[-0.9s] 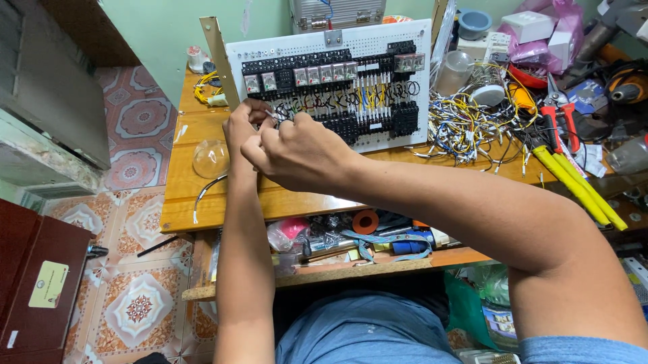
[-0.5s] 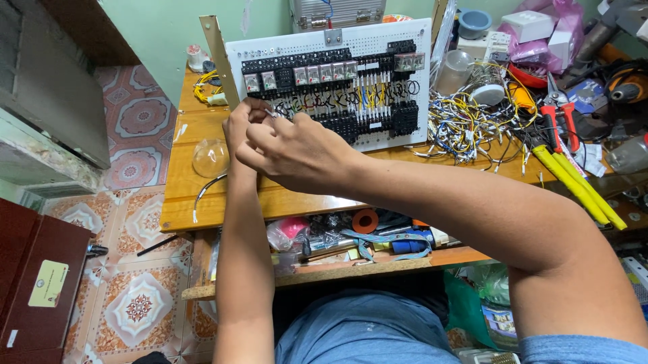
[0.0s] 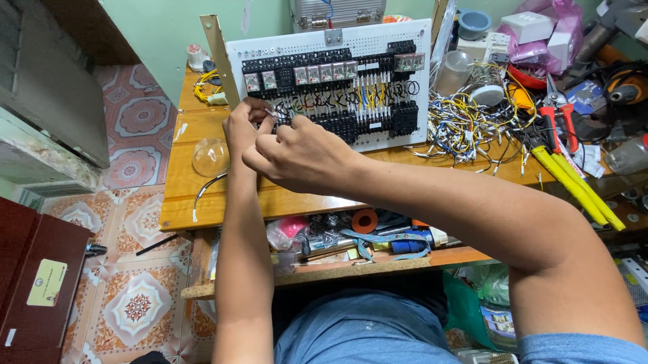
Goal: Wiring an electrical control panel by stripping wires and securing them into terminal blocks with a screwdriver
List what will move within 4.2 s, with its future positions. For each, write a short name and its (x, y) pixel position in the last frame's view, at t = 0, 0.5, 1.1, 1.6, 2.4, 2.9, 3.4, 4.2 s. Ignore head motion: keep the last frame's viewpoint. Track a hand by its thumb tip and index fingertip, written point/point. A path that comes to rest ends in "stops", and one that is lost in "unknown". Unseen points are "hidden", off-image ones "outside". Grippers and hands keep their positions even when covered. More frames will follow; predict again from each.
orange and blue screwdriver: (277, 119) (322, 146) (371, 150) stops
left hand: (272, 117)/(270, 108) (283, 118)/(272, 107) (279, 106)/(261, 102) (275, 103)/(266, 105) (268, 108)/(259, 105) (273, 111)/(252, 101) (270, 109)/(256, 100) (279, 110)/(257, 99)
right hand: (275, 157)/(264, 148) (326, 144)/(331, 133) (384, 130)/(386, 131) (383, 128)/(386, 130) (381, 130)/(385, 131) stops

